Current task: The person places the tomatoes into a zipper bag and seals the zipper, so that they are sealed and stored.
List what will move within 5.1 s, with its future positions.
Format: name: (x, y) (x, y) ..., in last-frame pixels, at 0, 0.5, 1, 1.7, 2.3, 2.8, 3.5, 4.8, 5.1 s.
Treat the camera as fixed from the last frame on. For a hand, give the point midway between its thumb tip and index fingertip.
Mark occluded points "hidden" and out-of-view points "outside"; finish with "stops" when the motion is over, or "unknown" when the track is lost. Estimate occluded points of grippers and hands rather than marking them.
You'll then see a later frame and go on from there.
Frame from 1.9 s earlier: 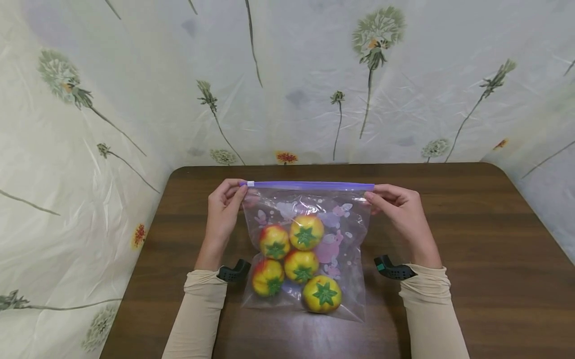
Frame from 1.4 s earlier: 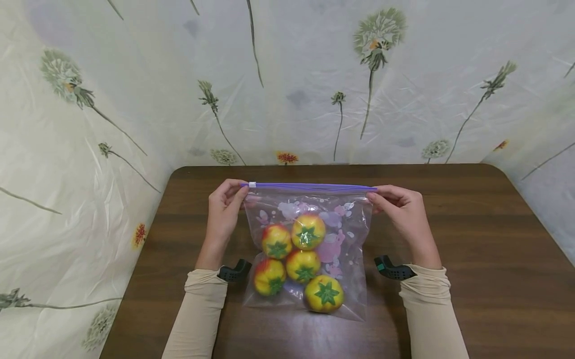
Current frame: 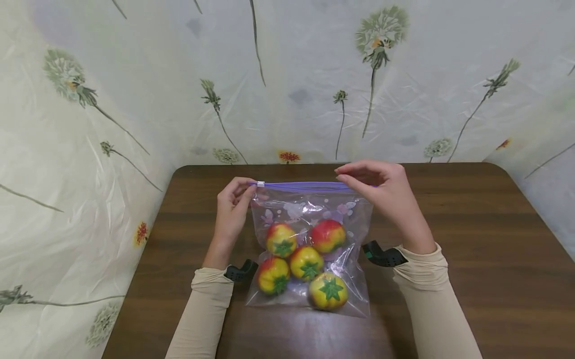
right hand: (349, 177) (297, 182) (277, 185) (274, 189) (278, 190) (280, 189) (283, 191) stops

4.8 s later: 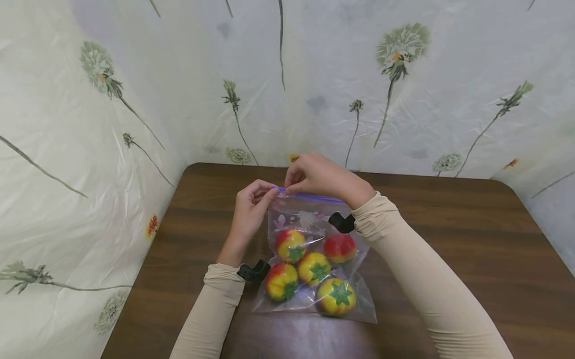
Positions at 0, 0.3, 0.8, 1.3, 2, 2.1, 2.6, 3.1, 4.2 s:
right hand: (298, 193) (300, 193) (305, 195) (309, 195) (316, 196) (317, 197) (320, 198) (325, 198) (333, 199)

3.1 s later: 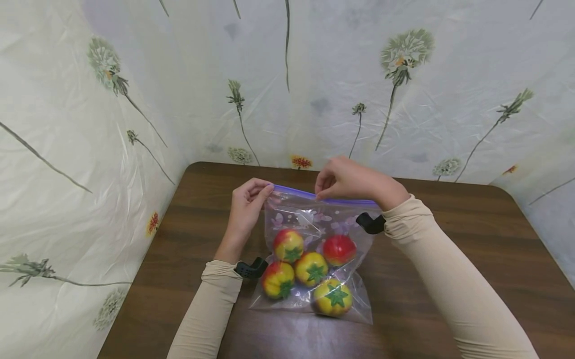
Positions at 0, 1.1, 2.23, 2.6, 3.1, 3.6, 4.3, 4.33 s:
right hand: (327, 199) (335, 200) (345, 203) (349, 204) (351, 203) (356, 204) (363, 205) (363, 205)

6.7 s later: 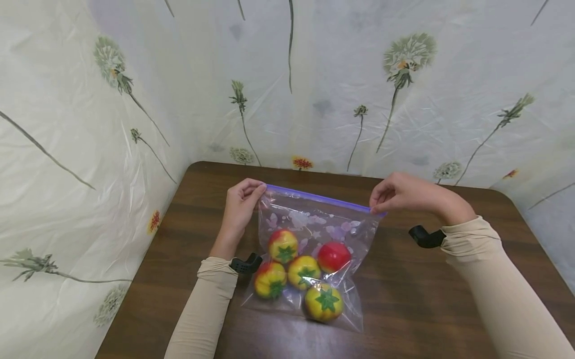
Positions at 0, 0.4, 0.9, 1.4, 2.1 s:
clear zipper bag of tomatoes: (311, 257) (310, 268) (307, 268) (302, 266) (303, 264)
left hand: (278, 187) (279, 196) (275, 199) (272, 197) (273, 205)
right hand: (380, 211) (376, 216) (365, 213) (363, 218) (362, 219)

